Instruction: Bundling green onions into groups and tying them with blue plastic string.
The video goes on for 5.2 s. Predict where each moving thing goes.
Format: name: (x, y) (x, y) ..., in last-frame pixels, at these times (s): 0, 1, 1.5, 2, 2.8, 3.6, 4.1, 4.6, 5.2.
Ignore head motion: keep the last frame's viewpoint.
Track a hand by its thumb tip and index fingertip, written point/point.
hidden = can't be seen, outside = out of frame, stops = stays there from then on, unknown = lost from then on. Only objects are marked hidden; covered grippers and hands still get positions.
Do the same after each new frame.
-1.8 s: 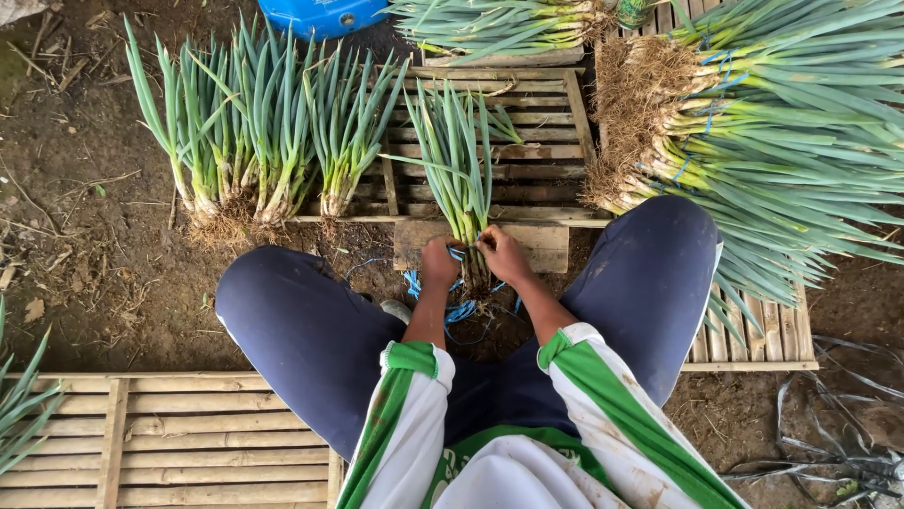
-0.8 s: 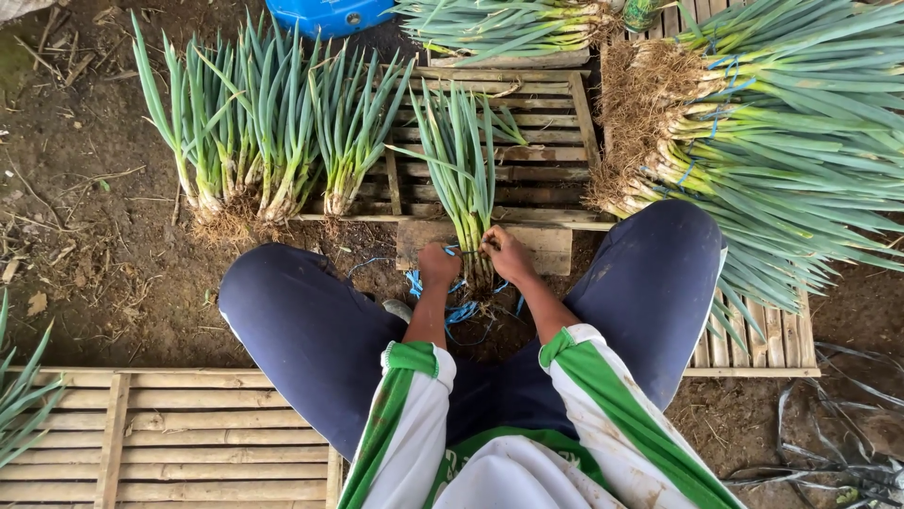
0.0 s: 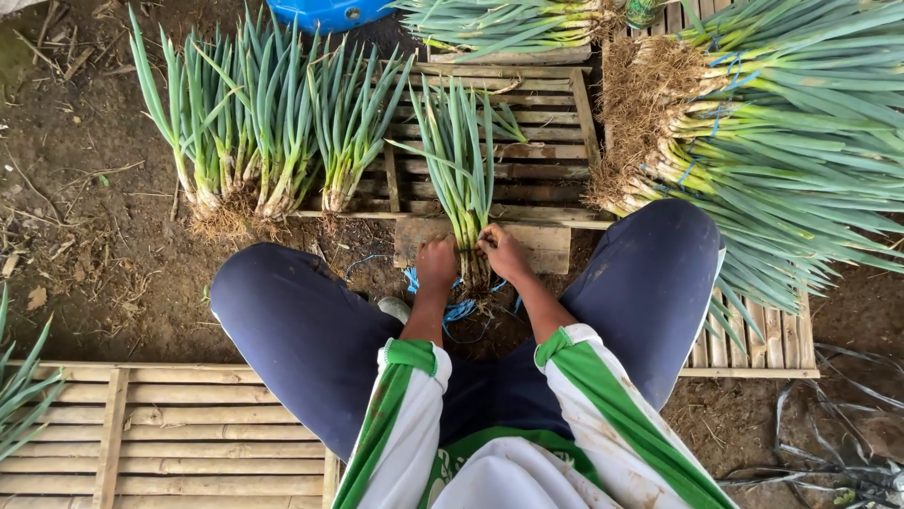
left hand: (451, 251)/(454, 251) (462, 237)/(467, 240) (472, 246)/(470, 238) (468, 245)/(472, 238) (453, 263)/(449, 235) (451, 246)/(456, 250) (463, 240)/(462, 239) (462, 246)/(466, 248) (467, 246)/(468, 245)

